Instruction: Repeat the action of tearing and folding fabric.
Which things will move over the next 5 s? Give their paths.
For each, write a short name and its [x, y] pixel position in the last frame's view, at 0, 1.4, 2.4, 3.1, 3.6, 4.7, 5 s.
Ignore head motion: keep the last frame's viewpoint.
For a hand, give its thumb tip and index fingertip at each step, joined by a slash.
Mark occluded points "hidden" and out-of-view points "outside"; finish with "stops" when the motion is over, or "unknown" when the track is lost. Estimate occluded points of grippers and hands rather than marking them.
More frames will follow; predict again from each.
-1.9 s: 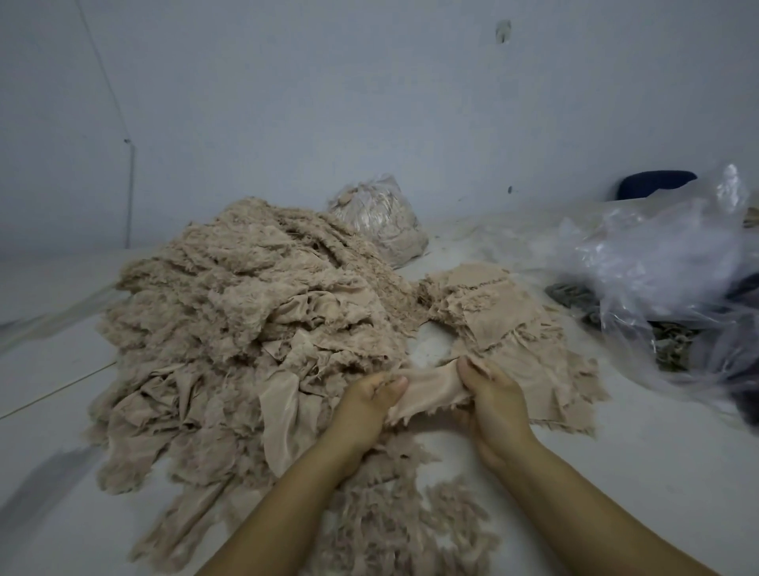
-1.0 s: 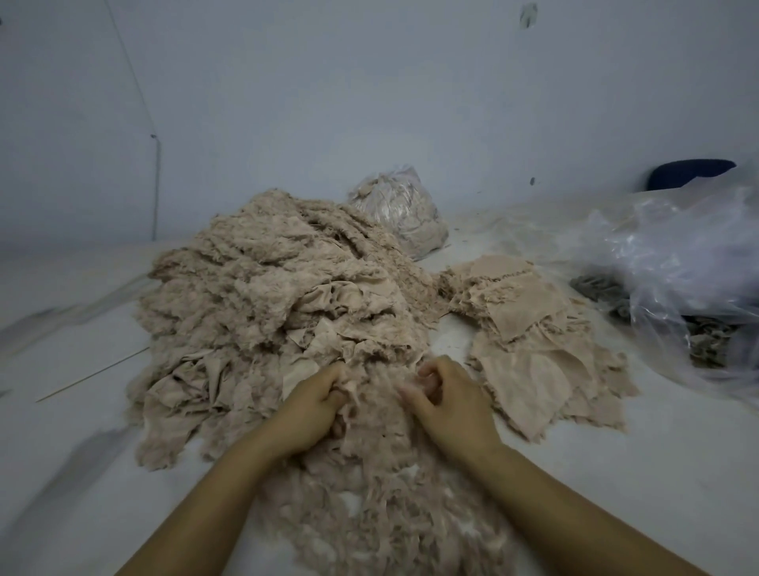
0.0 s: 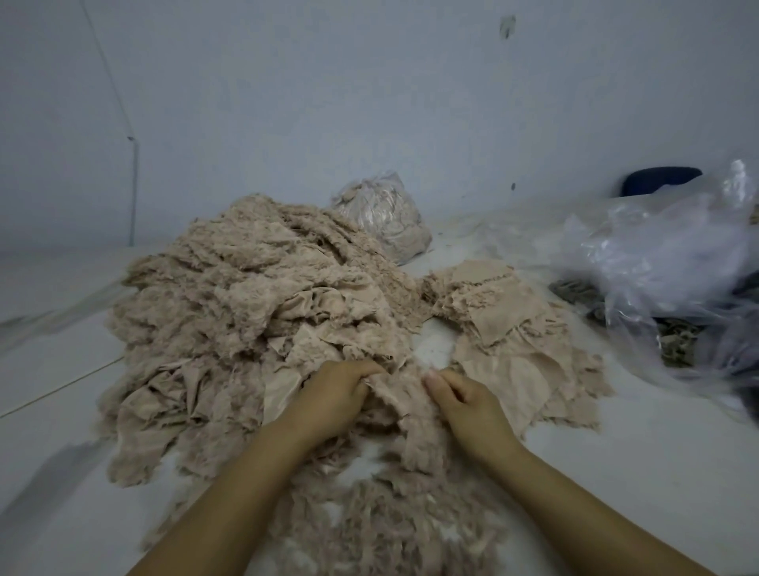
beige fabric piece: [412, 416] [408, 408] [466, 403] [495, 368] [530, 380] [530, 380] hidden
beige fabric piece: hidden hidden [350, 456] [375, 449] [404, 424] [430, 358] [518, 383]
left hand: [359, 380]/[390, 372] [385, 354]/[388, 379] [399, 391]/[391, 419] [413, 394]/[407, 410] [415, 359]/[412, 386] [409, 376]/[407, 394] [369, 407]/[363, 429]
right hand: [415, 375]/[431, 398] [410, 363]/[425, 381] [458, 345]/[463, 357] [519, 337]/[517, 327] [426, 393]/[429, 386] [463, 343]/[457, 355] [528, 343]/[541, 334]

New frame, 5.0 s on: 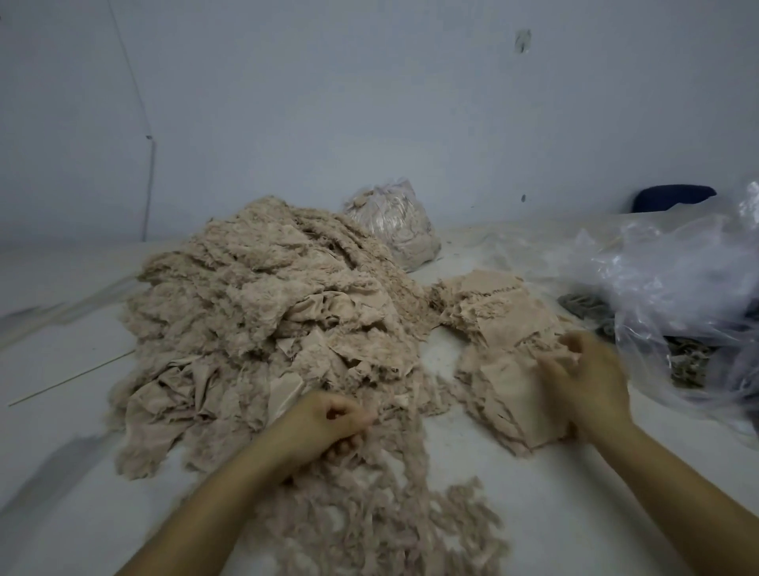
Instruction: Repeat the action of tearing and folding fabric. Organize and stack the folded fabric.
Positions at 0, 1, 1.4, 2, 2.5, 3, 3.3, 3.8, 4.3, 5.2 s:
beige fabric piece: hidden [368, 367] [360, 337] [414, 376] [453, 402] [435, 392] [451, 400] [435, 404] [443, 424] [400, 401]
left hand: [374, 414]/[368, 435] [358, 394]/[356, 405] [329, 305]/[329, 319] [393, 339]/[403, 352] [395, 341]/[389, 333] [391, 347]/[387, 371] [427, 343]/[423, 359] [409, 354]/[421, 359] [416, 355]/[417, 369] [342, 334]/[358, 346]
right hand: [536, 356]/[549, 347] [377, 377]/[391, 349] [400, 356]/[392, 342] [423, 335]/[409, 362] [442, 352]/[427, 380] [448, 356]/[432, 362] [448, 355]/[437, 383] [451, 346]/[450, 366] [413, 367]/[454, 387] [415, 384]/[430, 392]

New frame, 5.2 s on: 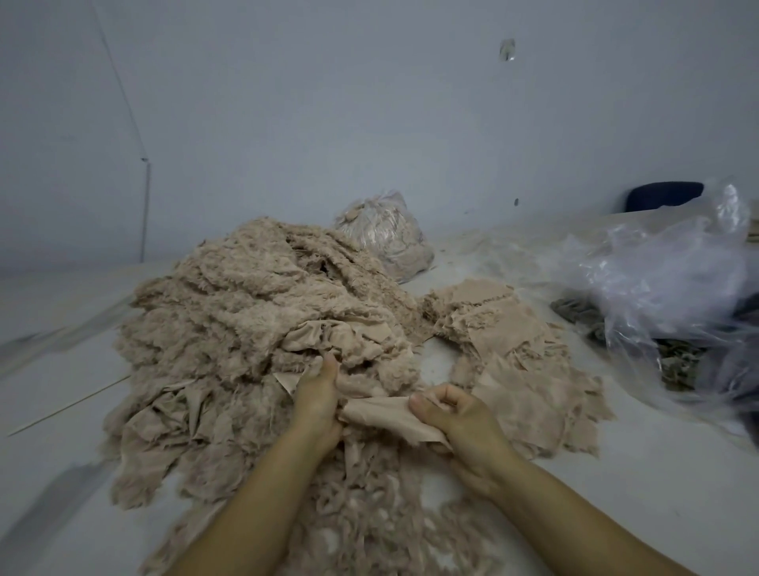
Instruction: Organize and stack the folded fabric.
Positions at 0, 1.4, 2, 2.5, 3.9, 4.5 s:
beige fabric piece: [391, 418] [467, 409] [407, 435] [445, 420] [531, 394] [531, 394]
left hand: [334, 351]/[351, 362] [370, 441]/[346, 448] [399, 364]/[410, 374] [389, 355]/[397, 384] [365, 404]/[382, 404] [383, 385]/[377, 407]
right hand: [406, 400]/[421, 408] [460, 382]/[461, 382] [408, 381]/[414, 410] [445, 367]/[453, 394] [381, 434]/[395, 432] [410, 412]/[412, 413]

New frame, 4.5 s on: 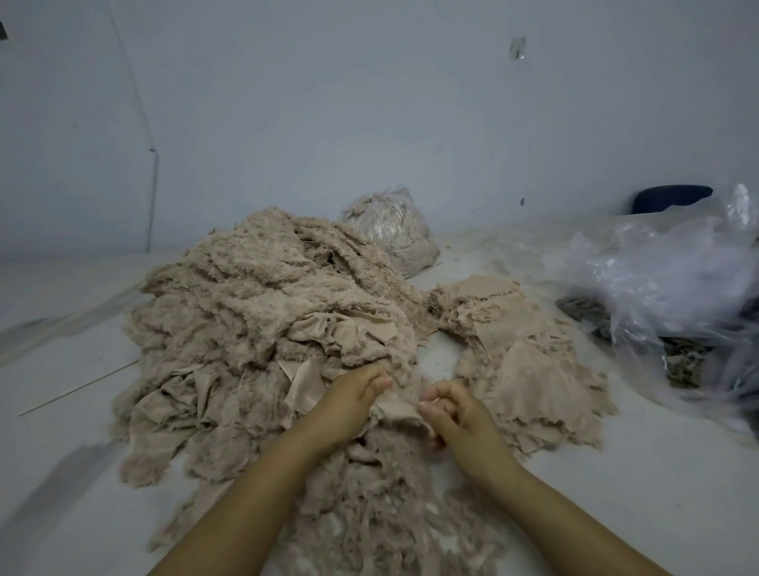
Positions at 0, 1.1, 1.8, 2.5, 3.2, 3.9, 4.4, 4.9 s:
beige fabric piece: hidden hidden hidden [404, 428] [378, 439] [368, 447] [366, 447] [358, 423]
left hand: [390, 374]/[384, 395] [385, 362]/[390, 371] [315, 380]/[333, 382] [399, 395]/[406, 400] [357, 391]/[372, 384] [374, 398]/[385, 389] [361, 356]/[378, 389] [351, 360]/[363, 377]
right hand: [416, 401]/[418, 402] [403, 387]/[407, 383] [388, 423]/[404, 420] [424, 388]/[412, 388] [384, 410]/[396, 395] [395, 392]/[402, 410] [382, 398]/[385, 407] [391, 391]/[397, 418]

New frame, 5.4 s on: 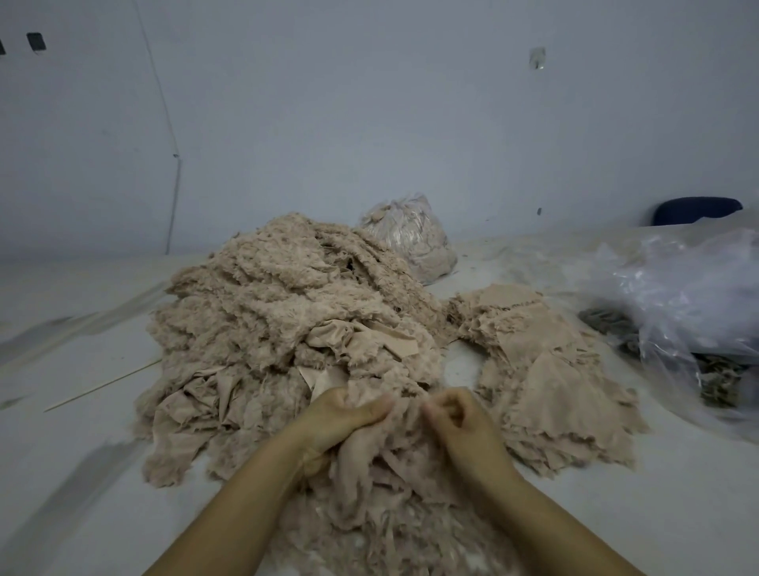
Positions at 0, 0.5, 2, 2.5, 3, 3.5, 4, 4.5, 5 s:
beige fabric piece: [379, 442] [402, 436] [548, 388] [562, 386] [562, 386] [562, 386] [562, 386] hidden hidden
beige fabric piece: hidden hidden hidden [404, 468] [402, 443] [425, 423] [453, 438] [503, 368] [478, 378]
left hand: [395, 404]/[397, 407] [389, 358]/[396, 384] [429, 453]/[421, 457] [403, 460]/[384, 441] [410, 405]/[412, 394] [340, 387]/[350, 384] [424, 363]/[418, 392] [457, 404]/[449, 374] [409, 356]/[422, 357]
right hand: [425, 393]/[434, 418] [420, 390]/[424, 407] [555, 348]/[567, 339] [384, 397]/[386, 435] [430, 393]/[428, 418] [451, 388]/[445, 400] [443, 382]/[431, 415] [494, 315]/[485, 342] [504, 331]/[504, 356]

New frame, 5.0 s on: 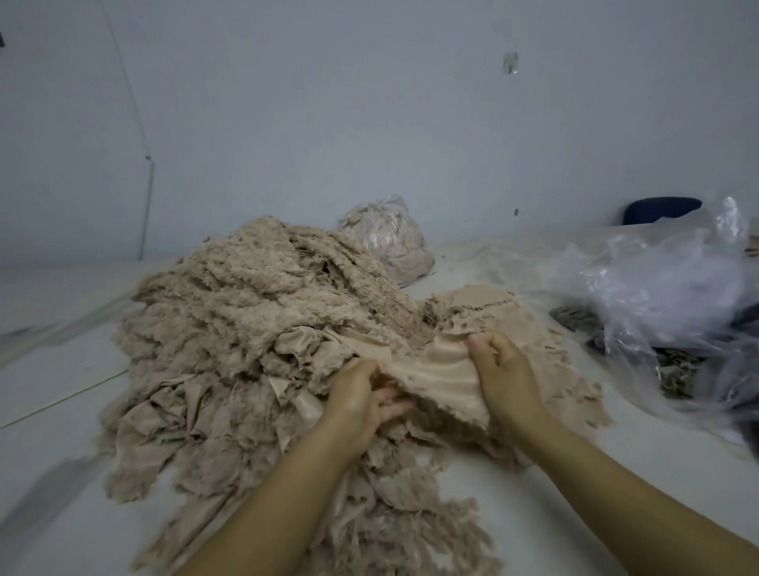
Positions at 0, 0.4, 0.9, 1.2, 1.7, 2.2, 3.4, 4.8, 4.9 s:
beige fabric piece: [441, 380] [432, 405] [438, 388] [442, 384] [497, 368] hidden [527, 364] stops
beige fabric piece: hidden hidden hidden hidden hidden hidden [392, 397] [395, 418] [391, 395]
left hand: [379, 359]/[392, 360] [397, 356]/[404, 383] [399, 380]/[412, 383] [382, 370]/[398, 376] [371, 387]/[384, 389] [365, 425]/[371, 420] [387, 374]/[379, 362] [394, 336]/[388, 359] [374, 321]/[373, 351]
right hand: [471, 332]/[472, 356] [475, 355]/[466, 378] [487, 345]/[478, 367] [496, 341]/[484, 362] [494, 344]/[495, 324] [475, 370]/[460, 355] [385, 391]/[388, 378] [380, 358]/[372, 369] [391, 349]/[394, 364]

